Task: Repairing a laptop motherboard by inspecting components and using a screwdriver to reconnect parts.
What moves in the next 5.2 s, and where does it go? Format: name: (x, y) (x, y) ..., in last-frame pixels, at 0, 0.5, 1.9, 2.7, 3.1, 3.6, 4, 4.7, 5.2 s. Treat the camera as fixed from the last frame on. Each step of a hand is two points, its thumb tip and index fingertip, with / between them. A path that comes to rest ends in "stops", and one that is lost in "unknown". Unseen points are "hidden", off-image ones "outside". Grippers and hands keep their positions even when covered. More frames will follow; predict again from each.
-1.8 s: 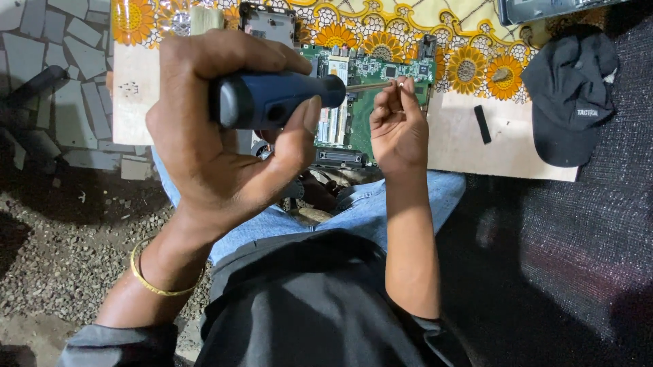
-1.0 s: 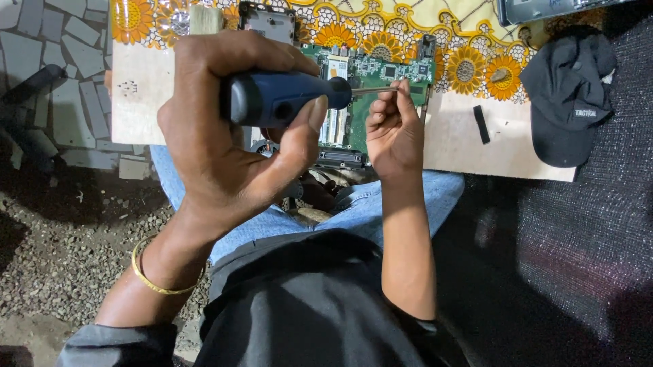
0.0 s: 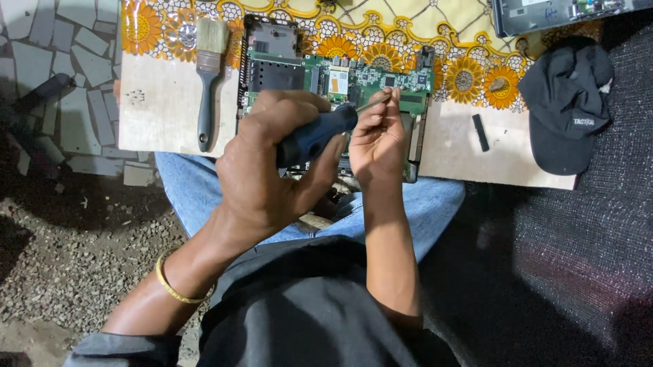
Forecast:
blue-handled screwdriver: (324, 131) (309, 124) (311, 67) (315, 65) (321, 69) (315, 62) (309, 58) (249, 43) (148, 109)
left hand: (341, 137)/(302, 107) (323, 126)/(277, 99) (326, 73)/(315, 36) (331, 73)/(320, 35) (338, 78)/(327, 43) (332, 70)/(322, 29) (328, 68)/(316, 28) (258, 36)/outside (210, 45)/outside
right hand: (397, 100)/(393, 88) (412, 98)/(380, 80) (341, 90)/(336, 69) (339, 89)/(336, 67) (342, 88)/(336, 66) (342, 88)/(340, 78) (340, 94)/(342, 87) (345, 96)/(357, 97) (344, 173)/(361, 167)

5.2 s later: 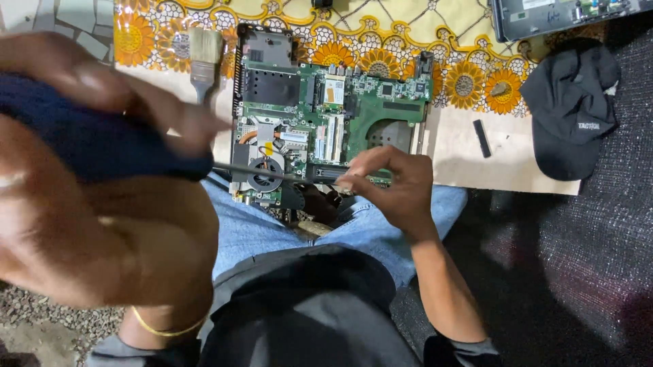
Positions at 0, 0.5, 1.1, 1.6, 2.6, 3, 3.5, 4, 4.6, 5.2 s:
blue-handled screwdriver: (128, 148) (162, 324) (181, 270) (233, 254) (285, 12) (328, 26) (319, 24) (322, 28) (318, 35) (318, 36)
left hand: (191, 78)/(149, 32) (248, 68)/(247, 58) (296, 162)/(304, 187) (277, 229)/(294, 247) outside (376, 1)/(365, 8) (362, 2)/(356, 9) (364, 9)/(355, 10) (362, 16)/(356, 26) (362, 17)/(355, 29)
right hand: (341, 186)/(358, 179) (331, 208)/(347, 207) (332, 203)/(346, 207) (336, 197)/(349, 192) (344, 112)/(337, 96) (351, 116)/(346, 96) (348, 114)/(344, 98) (348, 115)/(343, 98) (347, 116)/(346, 103) (346, 126)/(348, 113)

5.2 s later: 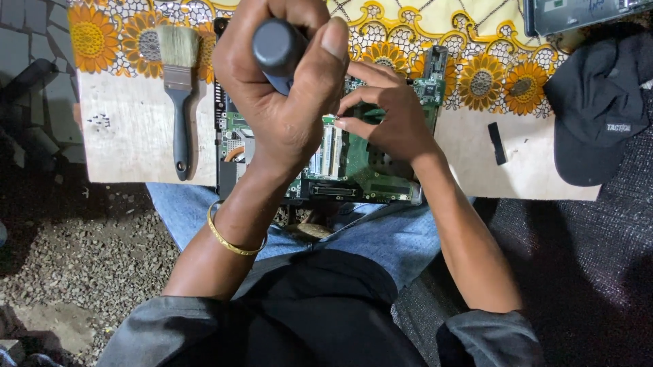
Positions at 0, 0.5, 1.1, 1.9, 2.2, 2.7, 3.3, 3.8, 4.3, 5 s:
blue-handled screwdriver: (281, 57) (277, 55) (265, 54) (301, 46) (297, 49) (299, 62) (297, 63) (298, 69) (302, 69) (309, 72)
left hand: (332, 33)/(327, 45) (331, 30)/(322, 44) (322, 28)/(313, 43) (360, 25)/(353, 24) (359, 28)/(349, 27) (356, 35)/(344, 36) (355, 39)/(342, 42) (357, 43)/(342, 50) (357, 47)/(344, 50) (362, 51)/(347, 51)
right hand: (339, 128)/(341, 115) (337, 128)/(343, 119) (332, 129)/(344, 122) (331, 122)/(341, 106) (331, 123)/(342, 103) (334, 123)/(339, 97) (336, 127)/(336, 81) stops

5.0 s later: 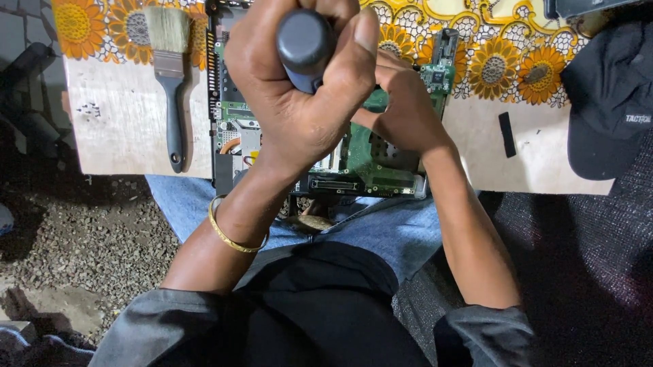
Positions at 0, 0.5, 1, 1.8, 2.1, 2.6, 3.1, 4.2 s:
blue-handled screwdriver: (305, 53) (329, 66) (348, 79) (397, 82) (381, 101) (365, 70) hidden (396, 88)
left hand: (366, 28)/(349, 28) (394, 52)/(372, 53) (407, 68)/(386, 67) (426, 92)/(426, 29) (434, 119)/(438, 59) (374, 94)/(404, 13) (412, 100)/(455, 62) (449, 105)/(453, 49)
right hand: (346, 115)/(341, 66) (359, 109)/(351, 77) (363, 111)/(381, 114) (383, 101)/(393, 84) (338, 104)/(389, 58) (348, 115)/(351, 75) (352, 118)/(362, 44) (358, 97)/(389, 47)

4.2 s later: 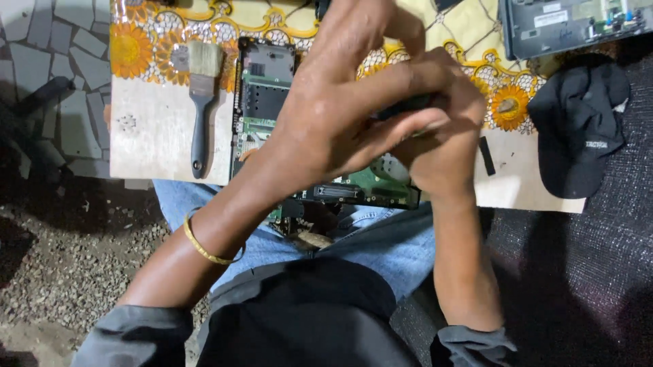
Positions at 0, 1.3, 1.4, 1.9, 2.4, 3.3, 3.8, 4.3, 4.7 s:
blue-handled screwdriver: (403, 106) (403, 87) (394, 99) (91, 102) (183, 161) (216, 222) (208, 208) (206, 201) (177, 169)
left hand: (447, 113)/(449, 75) (423, 107)/(441, 26) (423, 111)/(428, 32) (28, 99)/(56, 98) (147, 144)/(130, 144) (221, 239)/(154, 192) (209, 215)/(146, 180) (221, 196)/(145, 176) (188, 165)/(109, 141)
right hand: (368, 116)/(395, 78) (376, 125)/(395, 113) (374, 126)/(383, 101) (537, 169)/(541, 159) (508, 157)/(515, 153) (381, 152)/(384, 166) (382, 154)/(378, 167) (367, 148)/(356, 164) (347, 120)/(346, 112)

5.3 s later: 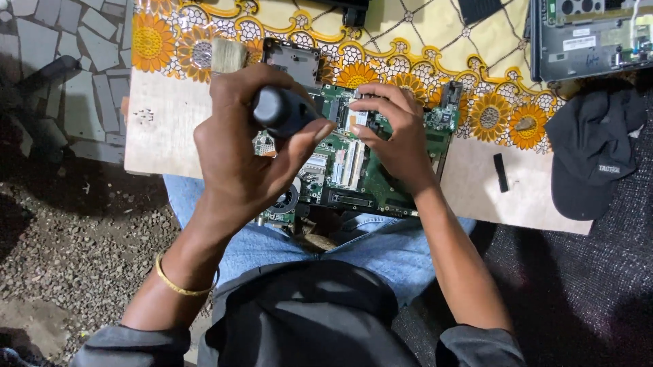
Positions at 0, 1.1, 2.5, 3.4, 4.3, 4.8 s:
blue-handled screwdriver: (288, 114) (290, 96) (303, 90) (350, 110) (359, 108) (364, 109)
left hand: (328, 119)/(281, 75) (325, 98)/(281, 58) (343, 98)/(299, 52) (385, 122)/(364, 68) (393, 118)/(382, 69) (398, 119)/(387, 72)
right hand: (352, 131)/(351, 110) (346, 131)/(349, 109) (347, 129)/(350, 108) (349, 142)/(360, 90) (352, 140)/(360, 106) (355, 139)/(364, 108)

